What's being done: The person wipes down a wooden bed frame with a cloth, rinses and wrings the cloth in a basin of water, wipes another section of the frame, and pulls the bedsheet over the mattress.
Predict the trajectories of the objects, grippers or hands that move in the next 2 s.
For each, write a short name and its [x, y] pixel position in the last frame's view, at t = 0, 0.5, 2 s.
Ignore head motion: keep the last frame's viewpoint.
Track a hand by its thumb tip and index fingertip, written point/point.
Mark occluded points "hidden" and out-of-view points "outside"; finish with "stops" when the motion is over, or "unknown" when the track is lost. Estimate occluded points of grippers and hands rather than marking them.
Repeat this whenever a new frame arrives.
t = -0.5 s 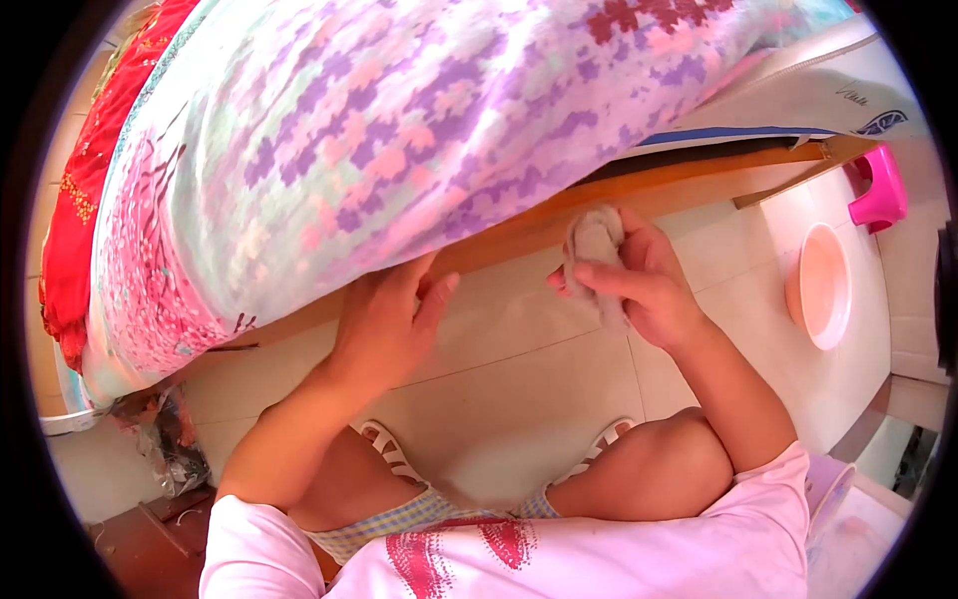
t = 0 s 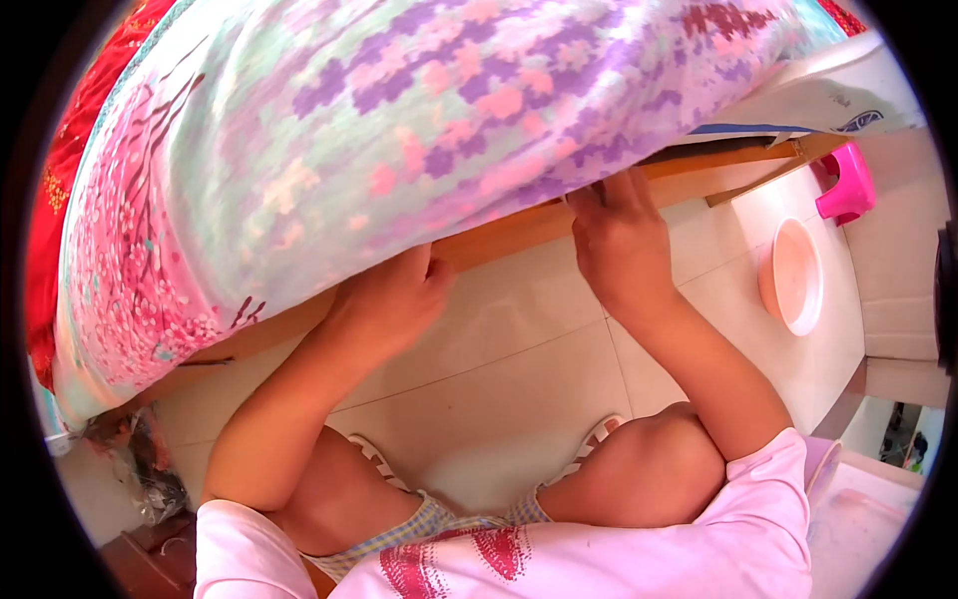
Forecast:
floral bedsheet: [404, 142] [397, 151] [182, 121]
left hand: [420, 263]/[440, 186] [411, 258]/[379, 287] [207, 382]/[162, 364]
right hand: [588, 215]/[573, 196] [535, 222]/[518, 206] [456, 282]/[378, 181]

